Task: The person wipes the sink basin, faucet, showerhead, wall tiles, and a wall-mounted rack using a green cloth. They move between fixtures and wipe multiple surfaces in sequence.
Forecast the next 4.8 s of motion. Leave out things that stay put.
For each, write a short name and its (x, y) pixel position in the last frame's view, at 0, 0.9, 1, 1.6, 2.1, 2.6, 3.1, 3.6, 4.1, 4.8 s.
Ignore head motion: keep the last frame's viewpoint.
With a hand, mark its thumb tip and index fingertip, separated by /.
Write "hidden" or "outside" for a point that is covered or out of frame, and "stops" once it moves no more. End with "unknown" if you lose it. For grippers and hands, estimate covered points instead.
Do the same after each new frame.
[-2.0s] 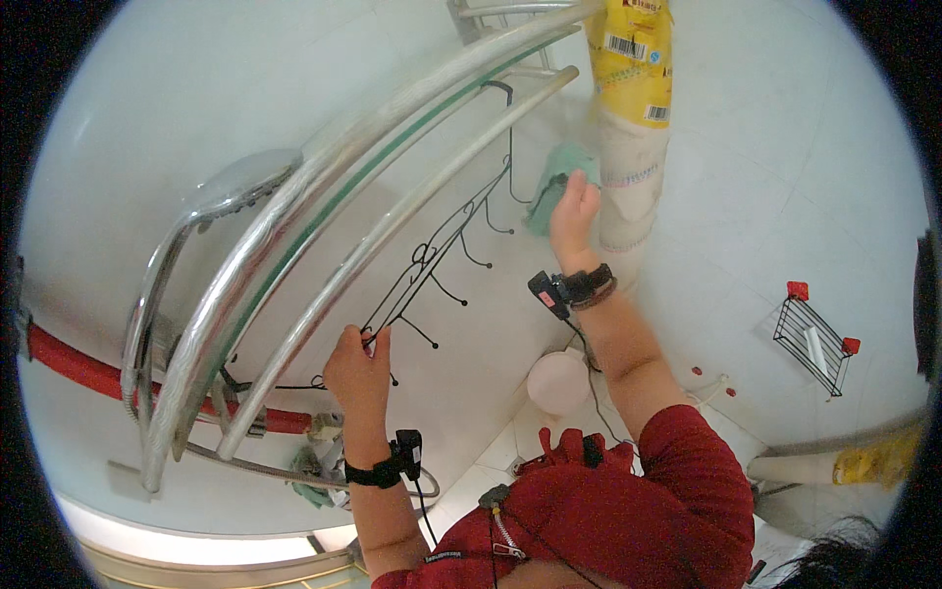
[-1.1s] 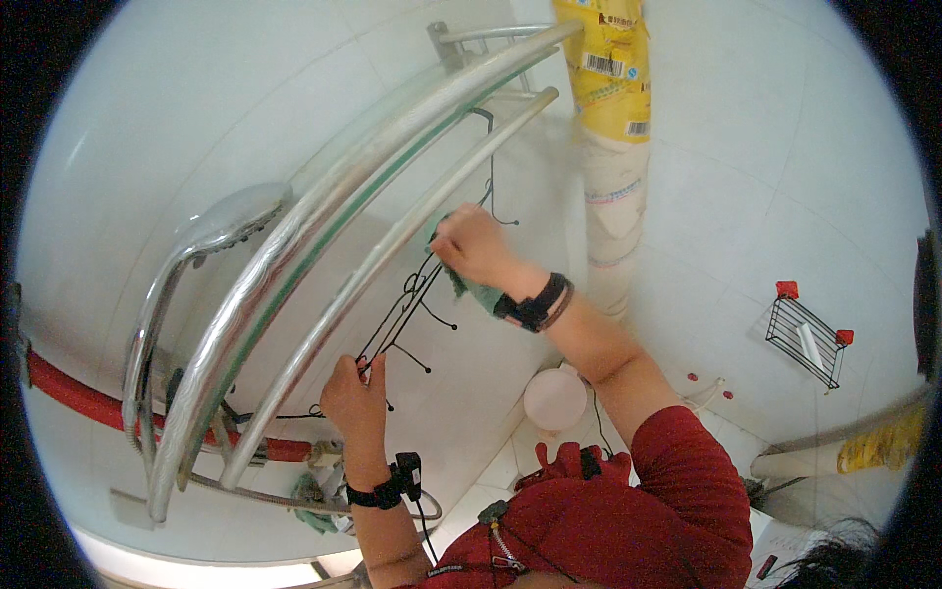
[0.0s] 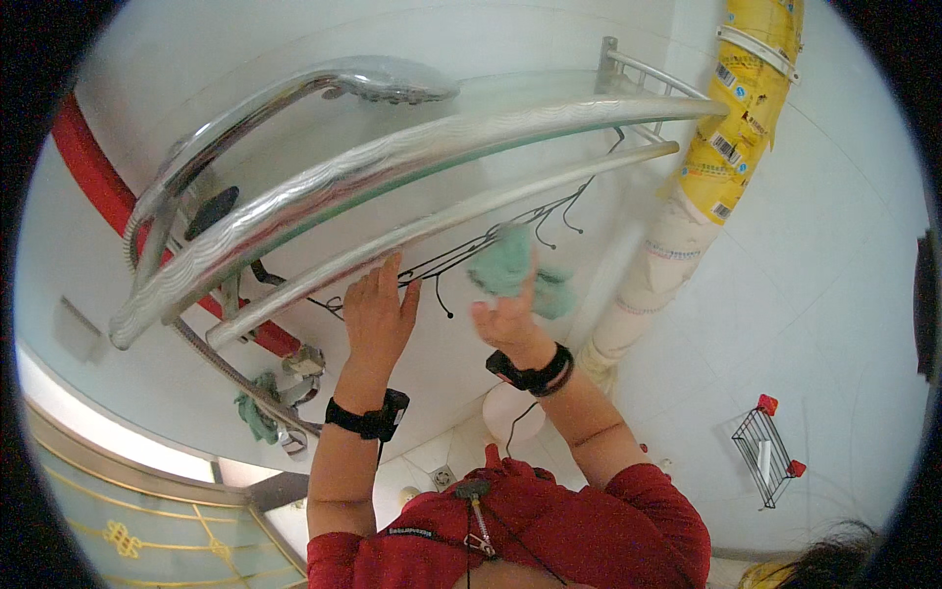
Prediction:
green cleaning cloth: (518, 271) (496, 284) (479, 298) (426, 293) (419, 306) (439, 274) (525, 324) (540, 362) (507, 286) (548, 273)
left hand: (411, 282)/(397, 262) (350, 327)/(315, 310) (337, 313)/(320, 293) (337, 300)/(358, 308) (342, 307)/(357, 312) (316, 302)/(335, 308) (316, 299)/(334, 301) (321, 313)/(338, 321) (319, 319)/(335, 341) (315, 313)/(324, 321)
right hand: (479, 283)/(489, 248) (458, 304)/(467, 276) (422, 343)/(427, 300) (390, 301)/(380, 275) (397, 308)/(397, 285) (414, 293)/(415, 267) (479, 328)/(480, 298) (533, 353)/(521, 336) (515, 255)/(499, 237) (527, 249)/(518, 230)

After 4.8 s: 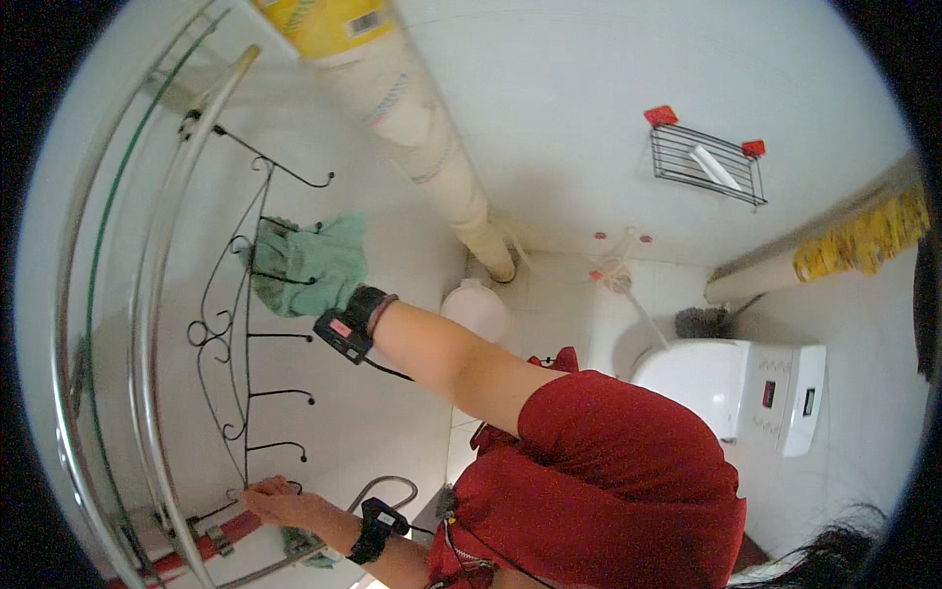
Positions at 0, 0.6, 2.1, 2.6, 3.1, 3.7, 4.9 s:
green cleaning cloth: (308, 265) (457, 393) (684, 337) (717, 333) (724, 354) (779, 216) (735, 182)
flattened white tissue roll: (714, 168) (714, 168) (714, 168) (714, 168) (715, 186) (649, 157) (648, 180)
left hand: (241, 487)/(254, 480) (255, 476)/(240, 473) (602, 251)/(577, 218) (687, 183)/(690, 174) (703, 178)/(708, 172) (664, 171)/(641, 167) (662, 178)/(659, 184)
right hand: (270, 276)/(249, 273) (427, 379)/(418, 379) (688, 308)/(670, 305) (727, 311)/(716, 314) (732, 332)/(724, 335) (773, 188)/(776, 182) (717, 175)/(725, 174)

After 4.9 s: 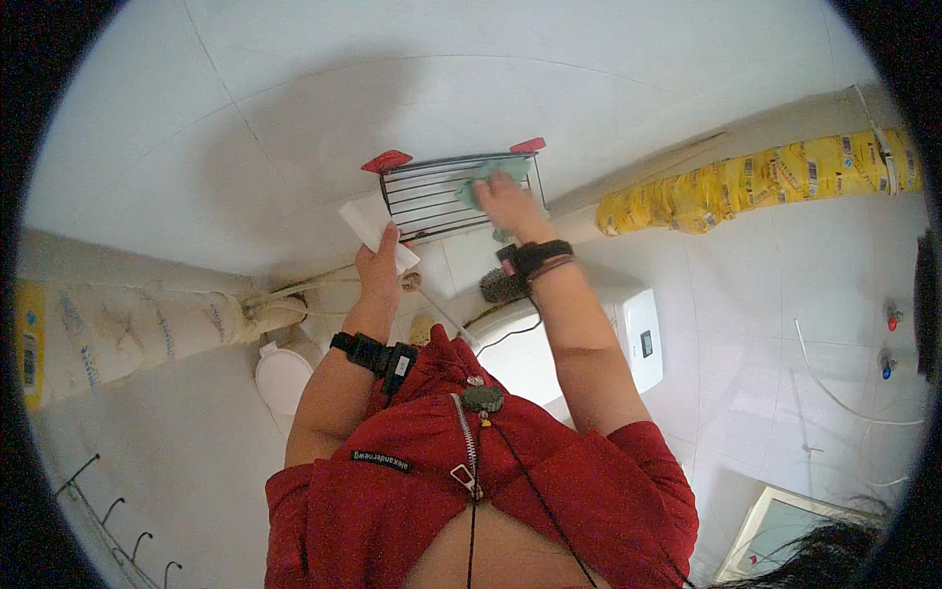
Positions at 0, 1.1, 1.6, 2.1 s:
green cleaning cloth: (497, 184) (451, 219) (503, 181) (481, 190)
right hand: (470, 188)/(484, 173) (410, 233)/(413, 235) (519, 173)/(517, 170) (478, 175)/(465, 187)

